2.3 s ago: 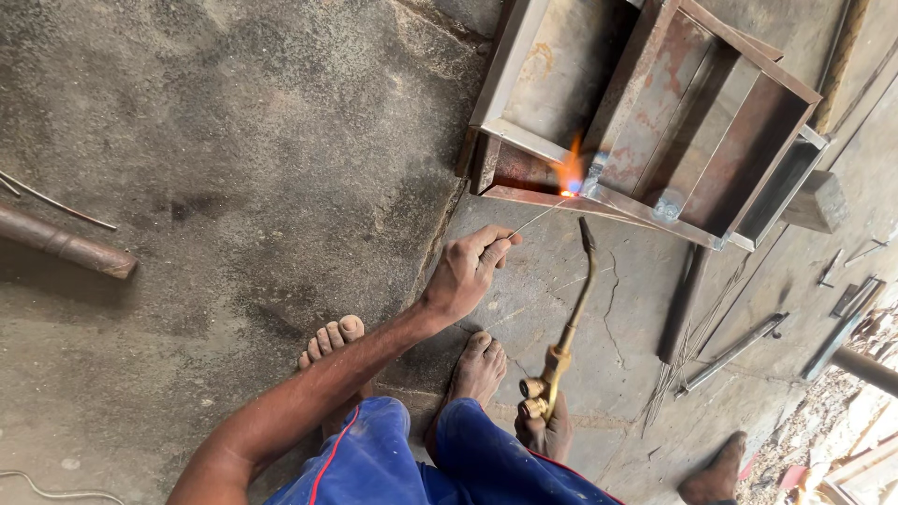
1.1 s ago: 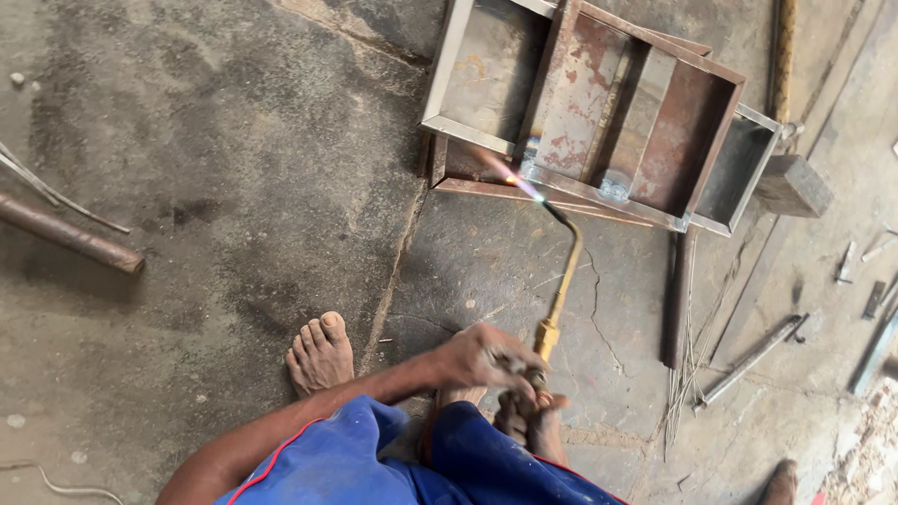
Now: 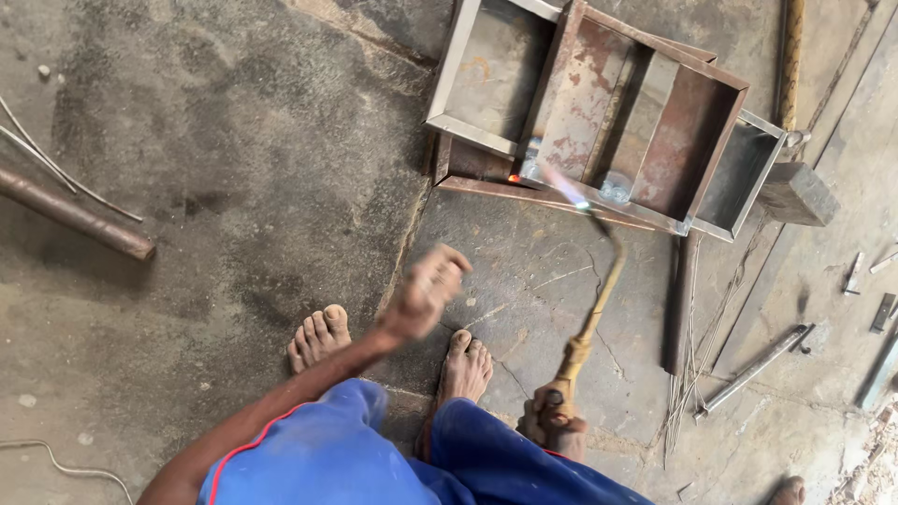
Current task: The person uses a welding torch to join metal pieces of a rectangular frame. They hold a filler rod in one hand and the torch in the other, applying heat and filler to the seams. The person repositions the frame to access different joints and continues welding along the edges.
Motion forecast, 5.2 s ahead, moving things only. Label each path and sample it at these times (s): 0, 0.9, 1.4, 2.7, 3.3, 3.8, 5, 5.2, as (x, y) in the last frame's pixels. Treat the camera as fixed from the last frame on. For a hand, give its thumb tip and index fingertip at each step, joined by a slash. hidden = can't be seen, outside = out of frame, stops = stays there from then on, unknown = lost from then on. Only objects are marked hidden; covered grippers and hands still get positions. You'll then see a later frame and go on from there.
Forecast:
brass welding torch: (582, 338) (521, 355) (530, 342) (528, 342) (530, 341) (535, 344) (554, 347) (554, 346)
thin filler rod: (470, 241) (499, 241) (501, 243) (504, 244) (503, 242) (501, 245) stops
left hand: (456, 278)/(469, 279) (473, 261)/(490, 267) (470, 270)/(485, 275) (475, 268)/(490, 272) (472, 270)/(486, 274) (470, 273)/(484, 279) (467, 280)/(482, 285) (466, 280)/(480, 285)
right hand: (562, 403)/(538, 402) (505, 424)/(491, 411) (505, 419)/(493, 399) (501, 410)/(490, 396) (500, 409)/(489, 399) (503, 419)/(495, 403) (530, 433)/(512, 422) (531, 430)/(512, 425)

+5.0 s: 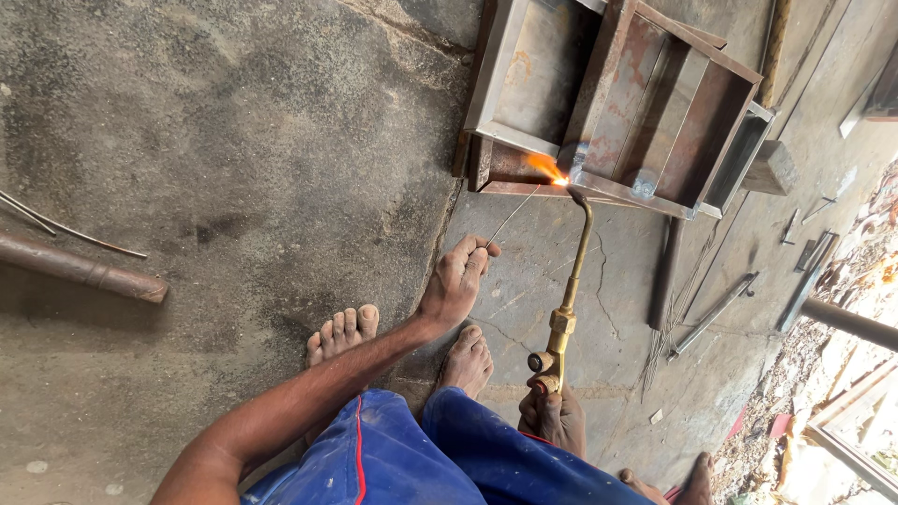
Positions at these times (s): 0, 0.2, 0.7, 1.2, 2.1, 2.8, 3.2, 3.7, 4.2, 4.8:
thin filler rod: (511, 215) (510, 215) (511, 213) (509, 213) (506, 213) (508, 216) (507, 211) (504, 217) (482, 223) (498, 216)
left hand: (482, 251)/(493, 254) (480, 252)/(492, 254) (478, 251)/(491, 254) (478, 251)/(490, 253) (476, 250)/(488, 252) (474, 254)/(486, 256) (476, 248)/(489, 247) (473, 252)/(483, 252) (455, 261)/(468, 263) (468, 251)/(480, 250)
right hand: (558, 391)/(530, 380) (558, 388)/(530, 383) (553, 389)/(527, 383) (553, 387)/(526, 379) (550, 385)/(524, 377) (549, 386)/(524, 377) (544, 384)/(519, 377) (545, 387)/(520, 376) (538, 379)/(517, 380) (539, 379)/(515, 373)

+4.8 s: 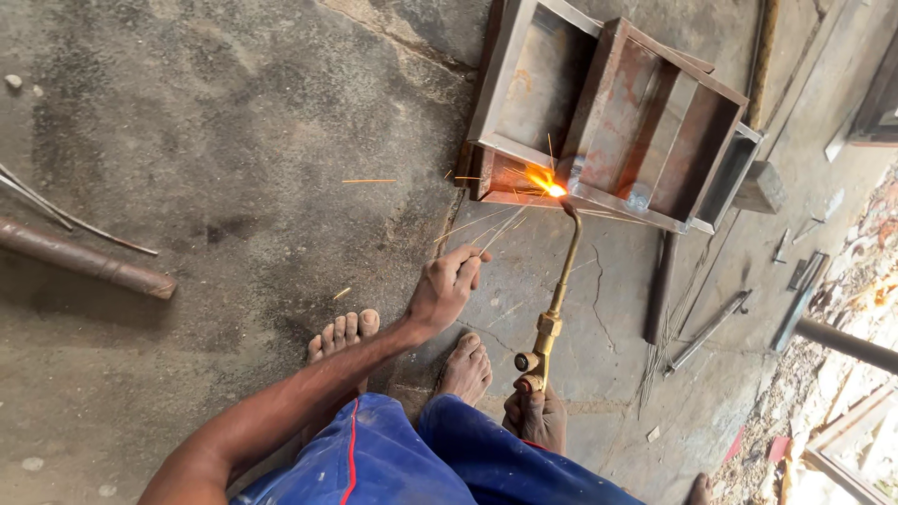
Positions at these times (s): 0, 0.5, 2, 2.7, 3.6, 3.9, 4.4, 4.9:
brass welding torch: (553, 313) (550, 313) (575, 341) (542, 320) stops
left hand: (473, 260)/(485, 260) (488, 253)/(498, 249) stops
right hand: (541, 390)/(516, 385) (540, 388)/(515, 386) (553, 412)/(527, 401) (534, 398)/(509, 388) (533, 389)/(509, 385) stops

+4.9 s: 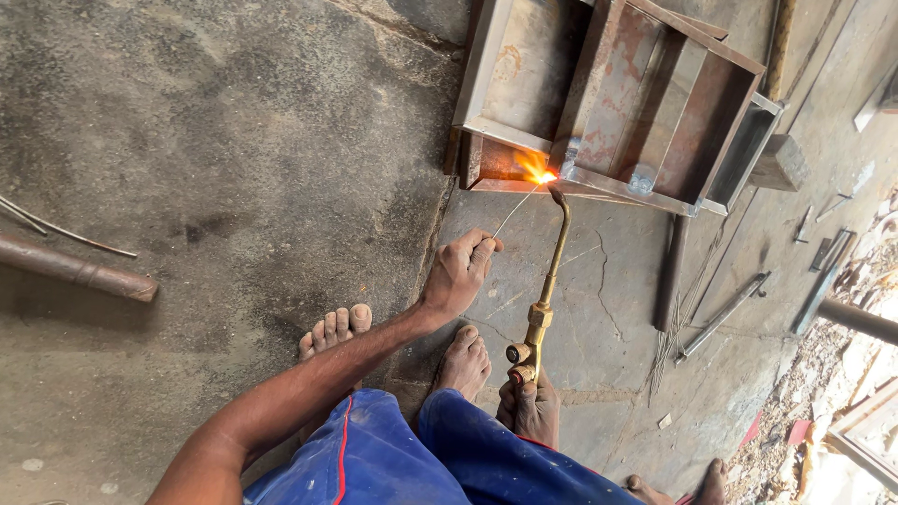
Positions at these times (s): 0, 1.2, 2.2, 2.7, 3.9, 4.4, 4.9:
brass welding torch: (543, 304) (544, 305) (547, 303) (559, 315) (682, 341) (718, 315) (726, 340)
thin filler rod: (514, 212) (518, 207) (524, 208) (521, 205) (562, 362) (707, 142) outside
left hand: (491, 242)/(496, 249) (496, 237)/(502, 244) (502, 236)/(508, 243) (499, 238)/(506, 246) (581, 333)/(567, 326) (659, 200)/(659, 188) outside
right hand: (533, 379)/(512, 377) (534, 382)/(512, 377) (538, 380)/(516, 375) (540, 390)/(519, 380) (639, 417)/(596, 385) (658, 364)/(670, 356) (654, 376)/(663, 360)

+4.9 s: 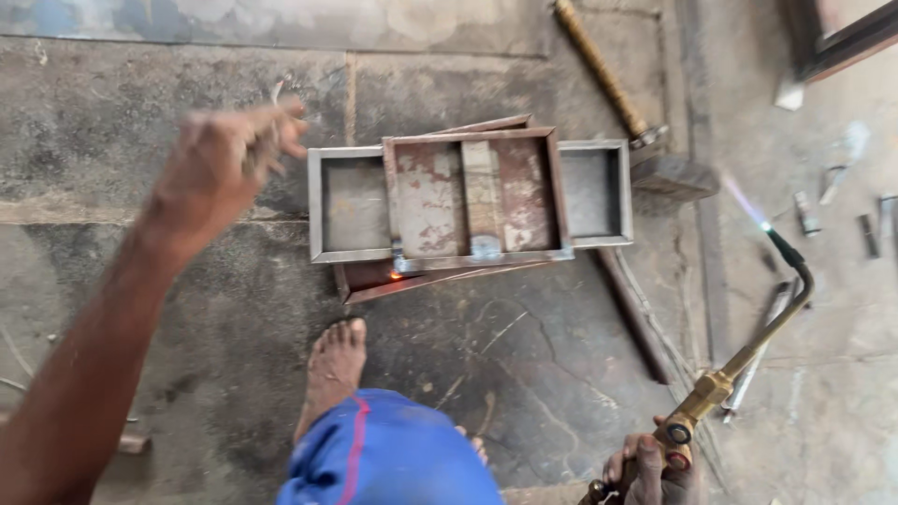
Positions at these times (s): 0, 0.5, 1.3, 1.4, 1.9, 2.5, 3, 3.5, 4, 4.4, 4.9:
brass welding torch: (723, 375) (699, 409) (692, 413) (686, 408) (695, 432) (670, 393) (702, 438) (687, 412) (655, 401) (630, 390) (489, 388)
thin filler rod: (275, 112) hidden hidden hidden hidden hidden hidden hidden (374, 231) (419, 225) (511, 257)
rusty rectangular metal frame with cross strip: (477, 198) (477, 198) (467, 223) (467, 223) (459, 218) (425, 165) (471, 188) (520, 194) (452, 190) (442, 195) (442, 195)
left hand: (290, 138)/(300, 103) (405, 114)/(390, 117) (448, 143)/(448, 140) (502, 152)/(511, 149) (513, 116)/(498, 113) (430, 198)/(438, 222) (549, 196)/(538, 205) (424, 170)/(423, 186) (365, 222)/(353, 233) (413, 220)/(416, 221) (496, 254)/(510, 256)
right hand: (650, 440)/(664, 419) (632, 450)/(648, 436) (608, 464)/(623, 447) (605, 462)/(621, 445) (609, 475)/(625, 464) (598, 446)/(614, 435) (613, 482)/(627, 465) (605, 464)/(620, 447) (586, 454)/(597, 438) (569, 456)/(573, 434) (448, 456)/(449, 438)

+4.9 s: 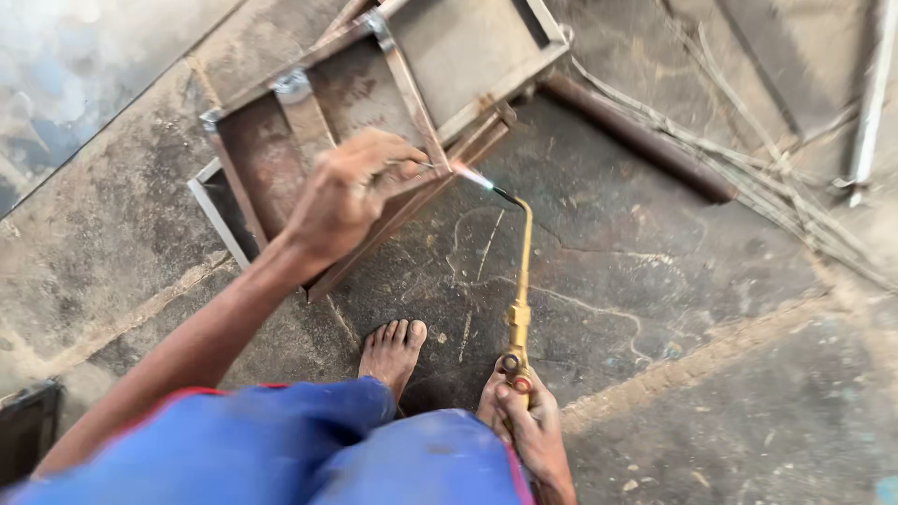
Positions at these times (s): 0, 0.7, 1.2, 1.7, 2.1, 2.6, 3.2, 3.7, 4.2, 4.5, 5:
brass welding torch: (521, 304) (496, 311) (493, 317) (492, 317) (491, 317) (490, 316) (520, 337) (605, 317) (587, 330) (581, 331) (574, 330)
thin filler rod: (421, 164) (432, 173) (439, 179) (434, 182) (435, 181) (432, 181) (432, 179) (473, 275) (503, 245) stops
left hand: (402, 172)/(419, 164) (411, 189)/(421, 174) (425, 204)/(425, 182) (422, 204)/(423, 181) (419, 203)/(422, 181) (412, 196)/(418, 178) (420, 187)/(425, 174) (448, 321)/(465, 310) (512, 278)/(522, 273) (509, 268)/(518, 263) (510, 270)/(518, 265)
right hand: (502, 391)/(501, 372) (485, 403)/(488, 378) (487, 414)/(497, 371) (486, 414)/(495, 372) (486, 411)/(492, 374) (480, 409)/(490, 369) (513, 425)/(497, 412) (641, 408)/(574, 417) (627, 419)/(590, 427) (626, 412)/(591, 421) (616, 410)/(588, 419)

